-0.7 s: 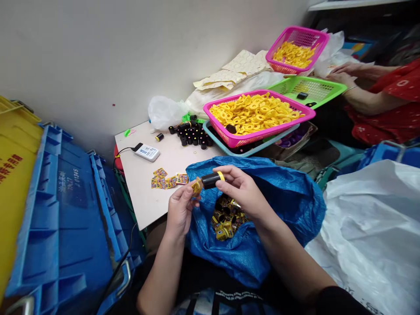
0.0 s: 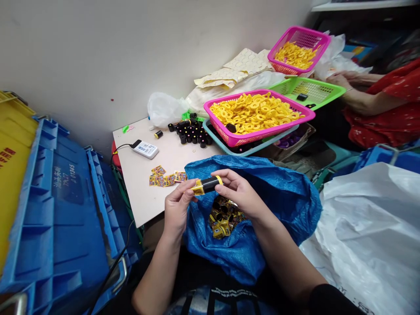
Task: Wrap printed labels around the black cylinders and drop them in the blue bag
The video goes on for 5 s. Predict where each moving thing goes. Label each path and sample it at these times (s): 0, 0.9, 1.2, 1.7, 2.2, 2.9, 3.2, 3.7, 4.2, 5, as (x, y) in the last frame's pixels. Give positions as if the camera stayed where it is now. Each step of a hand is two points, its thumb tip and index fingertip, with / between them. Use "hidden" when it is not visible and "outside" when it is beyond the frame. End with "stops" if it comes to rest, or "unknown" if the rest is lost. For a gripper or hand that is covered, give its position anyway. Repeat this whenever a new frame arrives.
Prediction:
black cylinder with yellow cap: (210, 184) (209, 189) (208, 191) (204, 198) (229, 201) hidden hidden hidden hidden hidden
yellow printed label: (198, 188) (197, 191) (198, 192) (199, 198) (225, 201) hidden hidden hidden hidden hidden
black cylinder with yellow cap: hidden hidden hidden hidden hidden hidden (172, 141) (190, 160) (221, 193) (212, 187)
yellow printed label: (169, 180) (169, 180) (169, 180) (169, 180) (169, 180) (169, 180) (162, 177) (174, 178) (166, 175) (190, 187)
left hand: (192, 189)/(194, 183) (190, 188)/(196, 182) (200, 195)/(195, 179) (208, 202)/(203, 192) (209, 197)/(209, 187) (169, 184)/(171, 179) (160, 182)/(159, 181) (169, 176)/(176, 168) (165, 173)/(166, 172) (192, 189)/(185, 178)
right hand: (214, 186)/(211, 176) (212, 195)/(210, 182) (209, 200)/(208, 184) (211, 196)/(207, 189) (221, 208)/(217, 193) (179, 142)/(175, 142) (173, 146)/(171, 142) (193, 155)/(185, 153) (220, 173)/(216, 187) (193, 183)/(200, 191)

